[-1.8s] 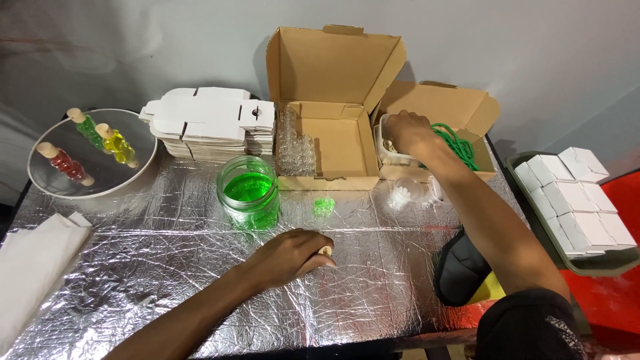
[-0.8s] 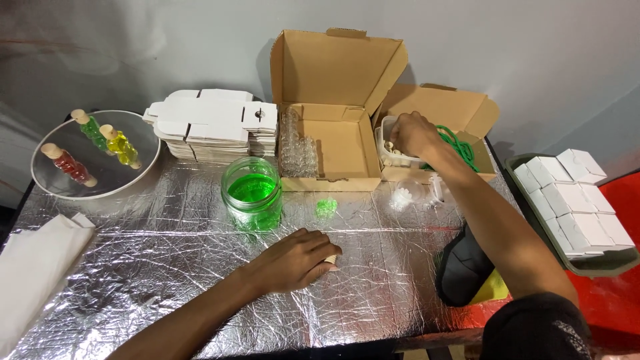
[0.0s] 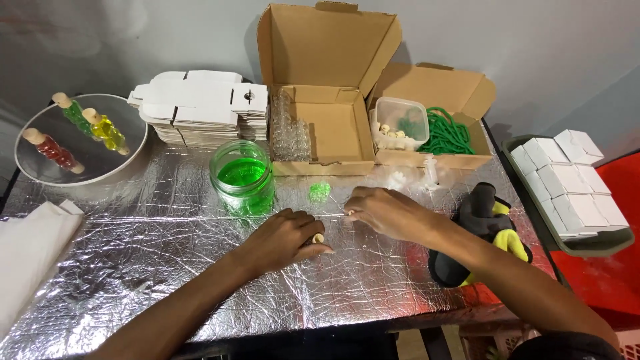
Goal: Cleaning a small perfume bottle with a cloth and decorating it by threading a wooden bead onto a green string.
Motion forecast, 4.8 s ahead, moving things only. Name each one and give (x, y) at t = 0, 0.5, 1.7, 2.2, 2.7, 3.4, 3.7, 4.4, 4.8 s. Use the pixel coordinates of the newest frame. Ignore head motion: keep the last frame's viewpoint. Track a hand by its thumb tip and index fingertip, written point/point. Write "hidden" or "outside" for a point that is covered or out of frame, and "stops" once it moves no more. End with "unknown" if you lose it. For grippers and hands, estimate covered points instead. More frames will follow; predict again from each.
green string: hidden hidden hidden (435, 212) (325, 206) (384, 201) stops
left hand: (328, 251)/(319, 238) (322, 247)/(323, 229) (324, 240)/(323, 230) (315, 229)/(317, 198) (308, 220)/(317, 197) (317, 229)/(319, 214) (312, 217)/(314, 215) (307, 219)/(316, 217) (300, 211)/(310, 215)
right hand: (357, 214)/(348, 215) (409, 139)/(401, 136) unknown

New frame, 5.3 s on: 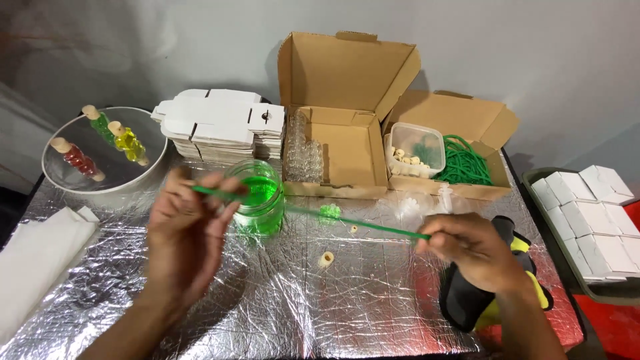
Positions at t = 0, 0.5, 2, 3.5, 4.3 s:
cylindrical wooden bottle cap: (326, 260) (326, 260) (326, 260) (326, 260) (321, 235)
green string: (330, 218) (342, 274) (349, 255) (349, 271) (338, 266)
left hand: (198, 191)/(192, 184) (193, 235)/(186, 241) (185, 224)/(179, 228) (331, 265)/(331, 247) (316, 235)/(325, 229)
right hand: (429, 239)/(412, 249) (493, 272)/(464, 257) (498, 276)/(491, 276) (360, 238)/(343, 230) (341, 231)/(336, 226)

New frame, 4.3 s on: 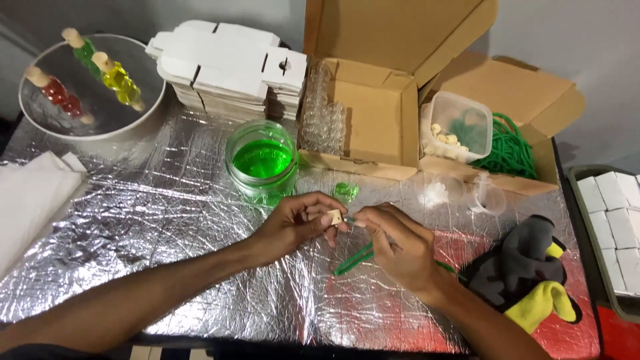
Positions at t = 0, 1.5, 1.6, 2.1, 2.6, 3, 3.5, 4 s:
cylindrical wooden bottle cap: (335, 217) (331, 231) (331, 231) (330, 227) (331, 229) (332, 228) (338, 228) (339, 231)
green string: (355, 261) (360, 272) (362, 271) (365, 268) (366, 272) (363, 277) (361, 275) (362, 283)
left hand: (333, 223)/(344, 215) (339, 238)/(340, 218) (339, 238)/(339, 218) (339, 235)/(339, 215) (340, 240)/(341, 220) (340, 241)/(343, 221) (340, 243)/(346, 219) (342, 246)/(348, 226)
right hand: (362, 220)/(358, 215) (356, 230)/(351, 226) (356, 231)/(351, 227) (355, 232)/(349, 225) (351, 234)/(343, 228) (352, 236)/(341, 231) (348, 233)/(344, 223) (354, 240)/(358, 227)

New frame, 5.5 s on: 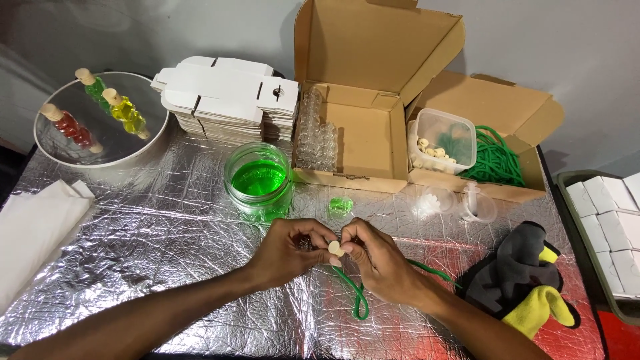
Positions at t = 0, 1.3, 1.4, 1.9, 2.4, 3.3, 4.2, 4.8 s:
green string: (360, 296) (348, 282) (350, 283) (340, 270) (340, 275) (366, 236) (317, 270) (347, 282)
left hand: (339, 262)/(338, 244) (339, 257)/(338, 238) (341, 260)/(341, 240) (338, 259)/(336, 242) (341, 264)/(339, 248) (339, 266)/(342, 248) (333, 256)/(344, 244) (317, 250)/(343, 255)
right hand: (345, 247)/(345, 251) (345, 250)/(342, 237) (344, 250)/(341, 243) (365, 234)/(353, 230) (348, 246)/(342, 242) (389, 221)/(384, 219) (359, 251)/(344, 214) (336, 264)/(323, 237)

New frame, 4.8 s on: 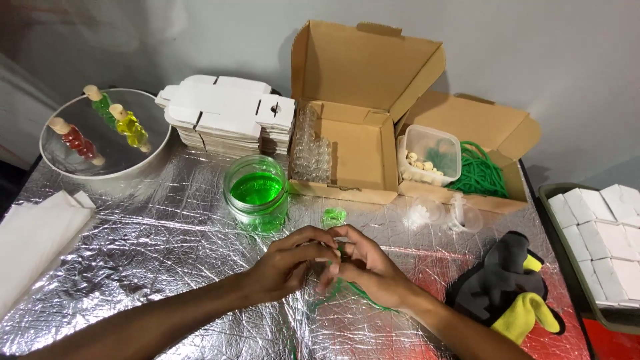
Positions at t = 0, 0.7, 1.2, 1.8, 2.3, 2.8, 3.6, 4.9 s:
cylindrical wooden bottle cap: (326, 255) (322, 253) (312, 240) (304, 240) (288, 227) (306, 234) (316, 246) (323, 270)
green string: (340, 284) (356, 289) (347, 252) (342, 259) (336, 228) (362, 215) (332, 292) (346, 309)
left hand: (311, 254)/(336, 258) (314, 255)/(331, 241) (308, 241)/(321, 228) (304, 241)/(313, 231) (284, 234)/(292, 222) (304, 238)/(312, 231) (314, 250)/(318, 243) (317, 271)/(326, 270)
right hand: (329, 267)/(317, 242) (338, 260)/(328, 247) (358, 245)/(347, 258) (355, 261)/(346, 278) (384, 240)/(371, 237) (414, 200)/(405, 189) (378, 249)/(366, 239) (338, 262)/(331, 267)

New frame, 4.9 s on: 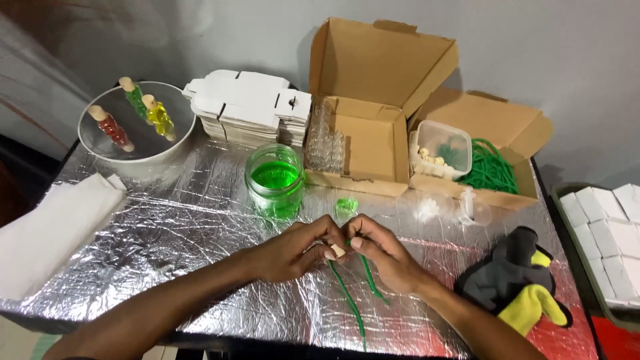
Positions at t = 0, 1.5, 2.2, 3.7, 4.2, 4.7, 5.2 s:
cylindrical wooden bottle cap: (337, 251) (264, 248) hidden hidden hidden hidden hidden
green string: (357, 288) (329, 242) (345, 214) (351, 224) (361, 283) (351, 295) (354, 308)
left hand: (331, 252)/(340, 251) (267, 254)/(268, 248) (346, 238)/(357, 206) (344, 227)/(349, 221) (349, 265)/(353, 255) (366, 299)/(363, 285) (360, 303)/(357, 281)
right hand: (351, 246)/(343, 251) (387, 243)/(373, 235) (357, 229)/(352, 212) (370, 224)/(359, 202) (389, 279)/(399, 240) (369, 292)/(381, 266) (363, 306)/(361, 293)

